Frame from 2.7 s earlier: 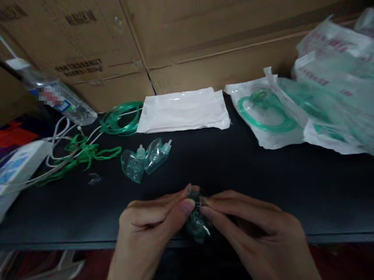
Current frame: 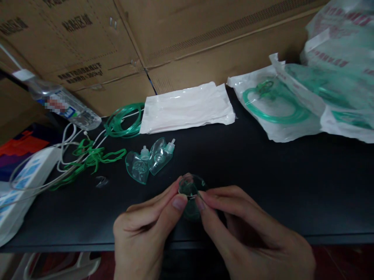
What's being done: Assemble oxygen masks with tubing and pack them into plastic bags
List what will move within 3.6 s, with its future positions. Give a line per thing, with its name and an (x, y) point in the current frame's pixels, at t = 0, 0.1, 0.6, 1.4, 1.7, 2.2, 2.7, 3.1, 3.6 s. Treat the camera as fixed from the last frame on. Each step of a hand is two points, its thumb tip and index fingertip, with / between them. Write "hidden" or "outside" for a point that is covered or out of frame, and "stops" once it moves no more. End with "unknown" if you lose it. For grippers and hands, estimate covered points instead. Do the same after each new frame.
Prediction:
clear green oxygen mask: (192, 197) (192, 196) (191, 197) (192, 202) (191, 204) (196, 201) (194, 201) (189, 204) (187, 209)
left hand: (189, 191)/(186, 187) (188, 192)/(184, 187) (189, 191)/(185, 187) (187, 198)/(183, 199) (186, 199)/(181, 207) (188, 198)/(183, 211) (183, 191)/(177, 184) (194, 213)/(186, 191) (182, 249)/(187, 186)
right hand: (197, 207)/(197, 209) (198, 207)/(199, 207) (193, 206)/(201, 198) (193, 212)/(203, 202) (192, 208)/(198, 201) (195, 205)/(201, 198) (203, 196)/(206, 197) (202, 211)/(196, 217) (194, 253)/(167, 268)

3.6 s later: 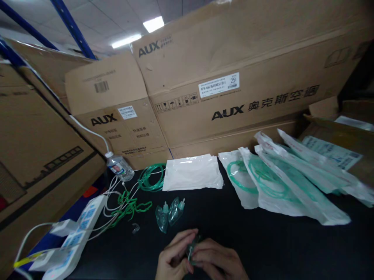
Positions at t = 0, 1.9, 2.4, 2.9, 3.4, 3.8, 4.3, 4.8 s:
clear green oxygen mask: (193, 248) hidden hidden (229, 218) (227, 226) (226, 230) (225, 224) (213, 220)
green elastic strap: hidden (125, 203) (70, 169) (140, 206) (205, 241) (203, 248) (205, 258) (211, 262)
left hand: (191, 268)/(193, 236) (133, 199)/(136, 201) (11, 127)/(11, 122) unknown

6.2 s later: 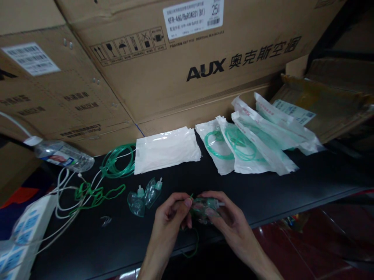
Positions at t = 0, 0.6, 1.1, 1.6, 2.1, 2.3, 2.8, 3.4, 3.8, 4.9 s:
clear green oxygen mask: (205, 209) (205, 210) (207, 217) (207, 212) (205, 212) (203, 209) (199, 214) (198, 220) (201, 222) (205, 194)
green elastic strap: (193, 243) (194, 245) (190, 222) (187, 225) (186, 232) (182, 238) (197, 222) (198, 227) (200, 226) (174, 216)
left hand: (192, 197)/(192, 203) (193, 204)/(193, 206) (201, 216)/(205, 218) (199, 216)/(202, 220) (201, 217)/(204, 219) (201, 218)/(203, 219) (210, 228)/(209, 217) (199, 231)/(203, 223) (194, 234)/(196, 227) (178, 258)/(187, 261)
right hand: (205, 212)/(203, 198) (208, 208)/(204, 202) (211, 215)/(204, 208) (213, 220)/(205, 203) (212, 220)/(205, 212) (210, 223)/(207, 221) (210, 220)/(207, 224) (216, 223)/(212, 224) (223, 219)/(221, 220) (207, 197)/(203, 187)

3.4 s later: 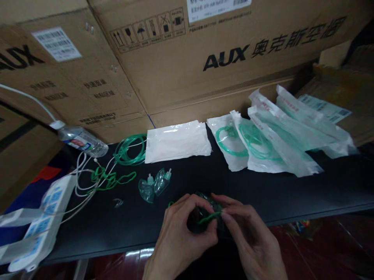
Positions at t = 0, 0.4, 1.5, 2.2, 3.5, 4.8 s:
clear green oxygen mask: (207, 212) (210, 213) (214, 187) (214, 194) (208, 204) (208, 218)
green elastic strap: (207, 218) (209, 217) (181, 206) (191, 204) (181, 208) (196, 213)
left hand: (207, 221)/(212, 214) (203, 224)/(205, 218) (184, 245)/(193, 248) (186, 207)/(189, 210) (193, 211)/(197, 212) (197, 233)/(207, 235)
right hand: (226, 216)/(222, 217) (234, 213)/(231, 214) (216, 191)/(213, 181) (201, 221)/(197, 230) (222, 220)/(210, 213) (227, 239)/(210, 232)

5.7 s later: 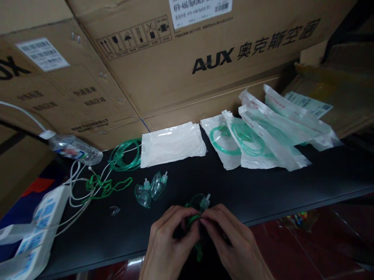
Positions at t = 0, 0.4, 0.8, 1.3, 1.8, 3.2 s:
clear green oxygen mask: (198, 207) (196, 209) (203, 212) (201, 210) (201, 216) (195, 212)
green elastic strap: (194, 226) (194, 227) (196, 224) (198, 227) (199, 228) (205, 238)
left hand: (191, 221)/(199, 217) (189, 222)/(196, 218) (193, 221)/(202, 219) (196, 225)/(201, 220) (197, 229)/(208, 217) (192, 221)/(198, 217)
right hand: (207, 221)/(199, 223) (215, 224)/(208, 228) (217, 226)/(212, 232) (211, 226)/(204, 223) (211, 228)/(206, 232) (221, 222)/(214, 211)

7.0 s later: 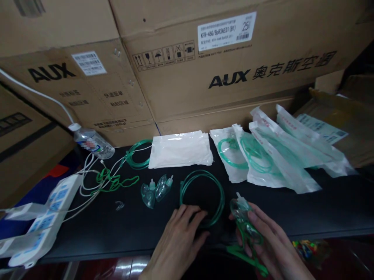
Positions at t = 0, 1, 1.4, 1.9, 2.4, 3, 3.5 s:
clear green oxygen mask: (244, 218) (230, 219) (240, 225) (238, 228) (233, 230) (234, 235) (222, 231)
green elastic strap: (245, 255) (229, 243) (235, 243) (234, 242) hidden hidden hidden
left hand: (204, 236)/(209, 218) (198, 216)/(206, 210) (199, 212)/(203, 210) (200, 215)/(206, 213) (204, 224)/(209, 219) (208, 228)/(212, 227) (210, 232)/(207, 240)
right hand: (250, 214)/(241, 204) (221, 221)/(218, 208) (225, 225)/(220, 218) (227, 232)/(221, 215) (222, 232)/(216, 234) (222, 235)/(209, 230) (225, 236)/(214, 229)

